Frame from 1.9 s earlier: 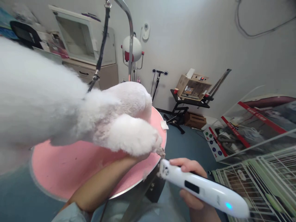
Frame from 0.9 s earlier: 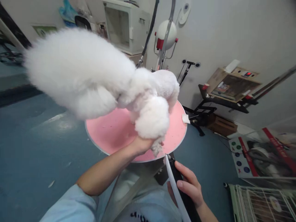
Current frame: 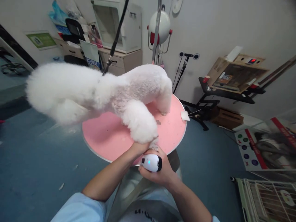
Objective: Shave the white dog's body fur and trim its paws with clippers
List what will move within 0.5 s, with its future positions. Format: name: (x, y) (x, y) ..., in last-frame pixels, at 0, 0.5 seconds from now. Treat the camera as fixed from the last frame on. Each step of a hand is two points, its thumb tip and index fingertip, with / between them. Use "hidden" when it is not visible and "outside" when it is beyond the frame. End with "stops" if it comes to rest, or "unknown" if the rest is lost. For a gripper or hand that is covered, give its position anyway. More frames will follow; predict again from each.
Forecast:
white and black electric pet clippers: (151, 163) (154, 171)
left hand: (158, 135)/(153, 136) (131, 168)/(157, 151)
right hand: (142, 169)/(143, 159) (139, 177)/(142, 166)

